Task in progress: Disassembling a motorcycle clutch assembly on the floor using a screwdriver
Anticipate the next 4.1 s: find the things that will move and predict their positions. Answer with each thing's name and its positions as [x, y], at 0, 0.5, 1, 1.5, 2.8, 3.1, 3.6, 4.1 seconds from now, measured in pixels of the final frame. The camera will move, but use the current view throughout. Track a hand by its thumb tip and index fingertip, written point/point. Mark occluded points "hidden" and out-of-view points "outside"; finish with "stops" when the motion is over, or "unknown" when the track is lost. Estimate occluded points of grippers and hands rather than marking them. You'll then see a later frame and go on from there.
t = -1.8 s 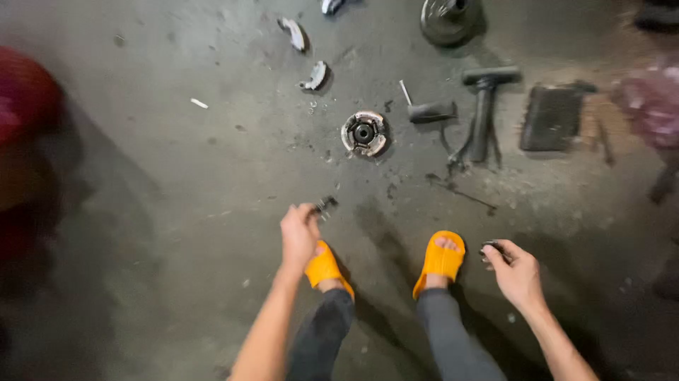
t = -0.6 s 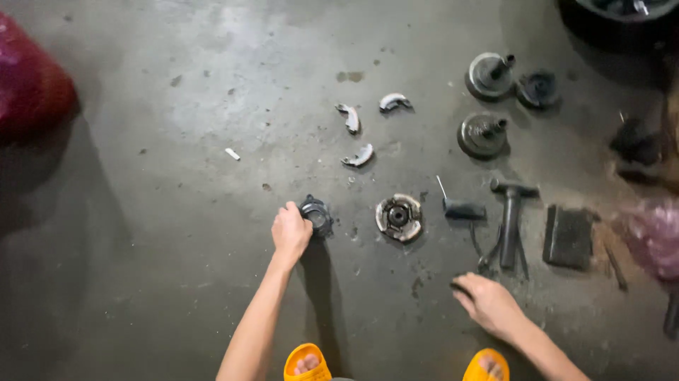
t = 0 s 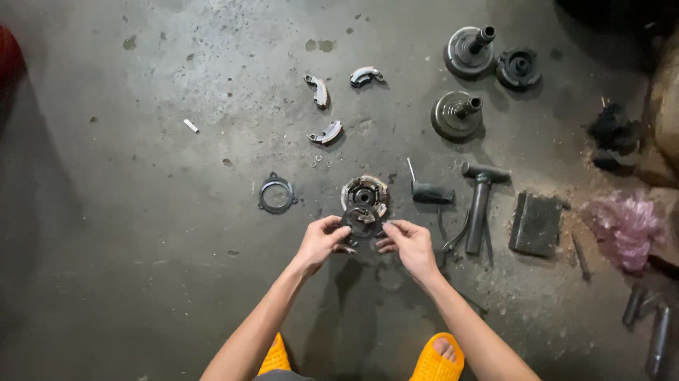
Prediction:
dark three-tab ring plate: [362, 222] [365, 202] [369, 200] [382, 196] [370, 202] [368, 204] [371, 198] [371, 198]
metal pliers: [452, 237] [452, 237] [452, 237] [471, 239] hidden hidden hidden [419, 234]
left hand: [347, 229]/[346, 222] [354, 215]/[349, 215] [359, 215]/[348, 216] [351, 220]/[346, 217] [358, 207]/[344, 210] [359, 211]/[344, 213] [266, 199]/[258, 193] [271, 203]/[266, 197]
right hand: [389, 226]/[384, 226] [385, 199]/[387, 208] [384, 208]/[393, 203] [471, 242]/[487, 251] [398, 193]/[390, 197] [379, 188]/[376, 188] [409, 219]/[422, 207] [380, 227]/[377, 221]

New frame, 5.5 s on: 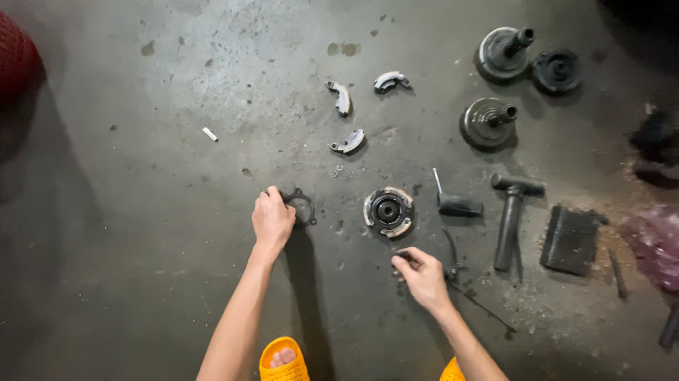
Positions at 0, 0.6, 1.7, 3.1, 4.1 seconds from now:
metal three-tab ring plate: [298, 208] [386, 214] [392, 207] stops
metal pliers: [452, 260] [452, 260] [452, 260] [447, 251] [501, 328]
left hand: [285, 209]/[276, 200] [373, 223]/[368, 221] [373, 208]/[362, 213] [325, 178]/[328, 172] [368, 215]/[366, 209]
right hand: [396, 260]/[394, 255] [409, 226]/[404, 228] [408, 215]/[414, 221] [452, 275]/[463, 245] [432, 226]/[431, 235]

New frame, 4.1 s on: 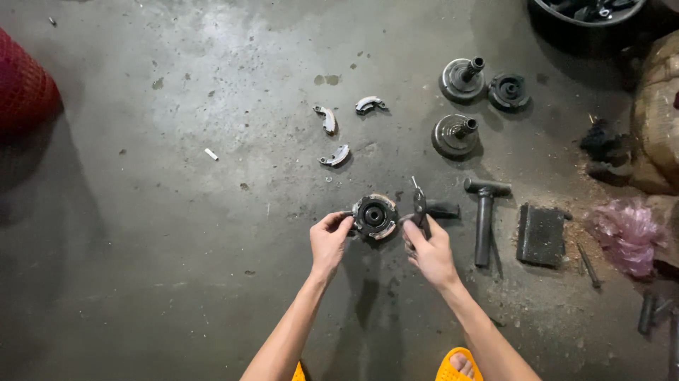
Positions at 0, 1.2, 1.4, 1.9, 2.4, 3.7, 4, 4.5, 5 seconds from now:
metal pliers: [419, 210] [429, 209] [380, 226] [373, 227] [375, 224] [410, 200] [412, 236] [398, 235] [400, 235]
left hand: [352, 219]/[350, 215] [346, 212]/[344, 210] [352, 212]/[348, 210] [357, 221]/[358, 218] [358, 221]/[358, 218] [363, 217]/[341, 220] [379, 228]/[370, 240] stops
right hand: [405, 220]/[404, 227] [430, 192]/[414, 221] [376, 233]/[374, 249] [364, 238]/[375, 263] [369, 236]/[378, 264] [397, 232]/[390, 230] [402, 273]/[399, 285] [384, 257]/[385, 271] [385, 255]/[385, 267]

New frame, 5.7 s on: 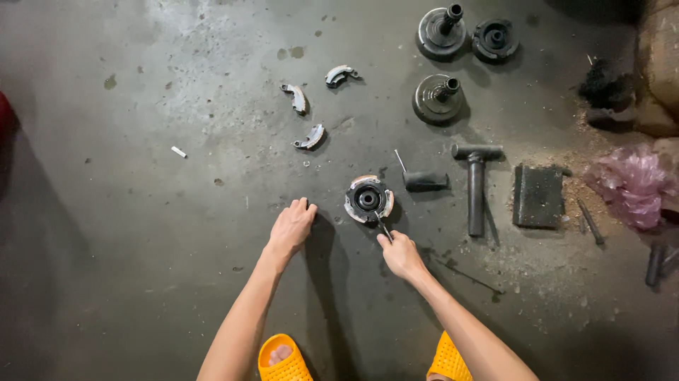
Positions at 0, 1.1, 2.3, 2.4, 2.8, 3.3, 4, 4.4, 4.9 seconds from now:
round clutch assembly with shoes: [368, 199] [368, 199] [371, 200] [371, 200] [372, 199] [372, 200] [376, 203] stops
metal pliers: [384, 229] [386, 229] [384, 228] [384, 229] [384, 228] [383, 229] [405, 235] [399, 238] [397, 238]
left hand: [308, 218]/[310, 214] [341, 214]/[339, 215] [370, 215]/[368, 213] [370, 213]/[368, 212] [371, 220]/[371, 214] [369, 225]/[372, 213] [359, 227]/[367, 220] [360, 227]/[371, 223] [362, 229]/[371, 224]
right hand: [381, 237]/[385, 247] [381, 239]/[387, 249] [376, 241]/[381, 249] [376, 242]/[382, 250] [375, 241]/[384, 246] [377, 240]/[381, 251] [407, 229]/[406, 241] [398, 229]/[408, 240] [395, 231]/[404, 248]

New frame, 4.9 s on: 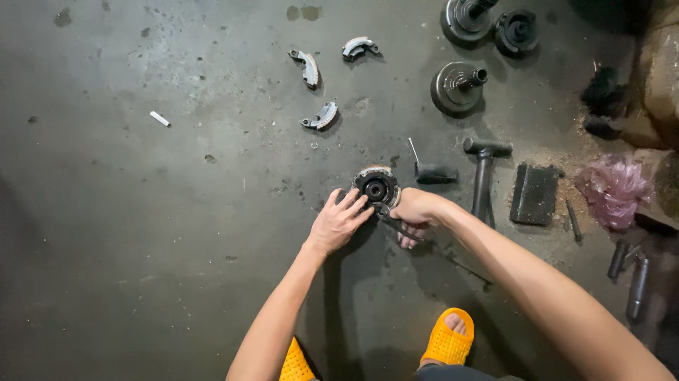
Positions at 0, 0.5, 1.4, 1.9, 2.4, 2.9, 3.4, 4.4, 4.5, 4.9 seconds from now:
metal pliers: [395, 223] [396, 223] [390, 220] [389, 219] [402, 220] [390, 232] [392, 229] [391, 232] [401, 220] [405, 210]
right hand: [393, 215]/[402, 233] [389, 223]/[398, 235] [389, 219]/[401, 222] [390, 213]/[399, 221] [406, 222]/[407, 229] [395, 219]/[393, 230] [394, 218]/[399, 225] [396, 226]/[398, 236] [409, 221]/[412, 225] [410, 217]/[409, 231]

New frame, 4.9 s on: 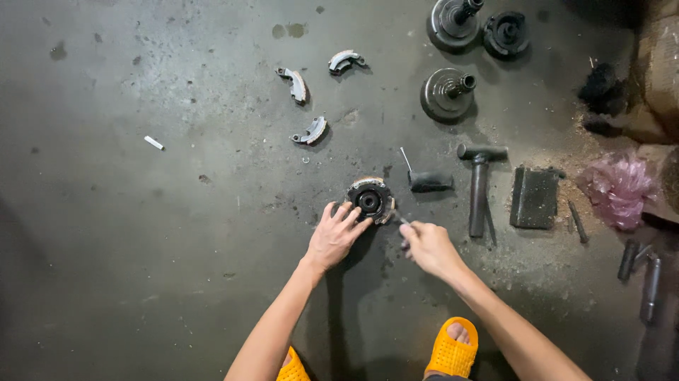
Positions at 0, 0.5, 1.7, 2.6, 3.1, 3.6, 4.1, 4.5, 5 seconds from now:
metal pliers: [400, 220] [388, 239] [382, 235] [370, 215] [391, 218] [376, 195] [352, 202] [357, 207] [357, 205]
left hand: [355, 224]/[368, 219] [359, 224]/[367, 218] [352, 224]/[363, 217] [328, 228]/[347, 205] [295, 153]/[295, 152] [310, 171]/[309, 166] [341, 197]/[339, 193] [349, 204]/[350, 203] [351, 203]/[350, 202]
right hand: [405, 227]/[405, 241] [393, 229]/[395, 233] [385, 232]/[387, 248] [374, 230]/[379, 232] [389, 232]/[384, 233] [377, 206]/[377, 223] [359, 213]/[362, 232] stops

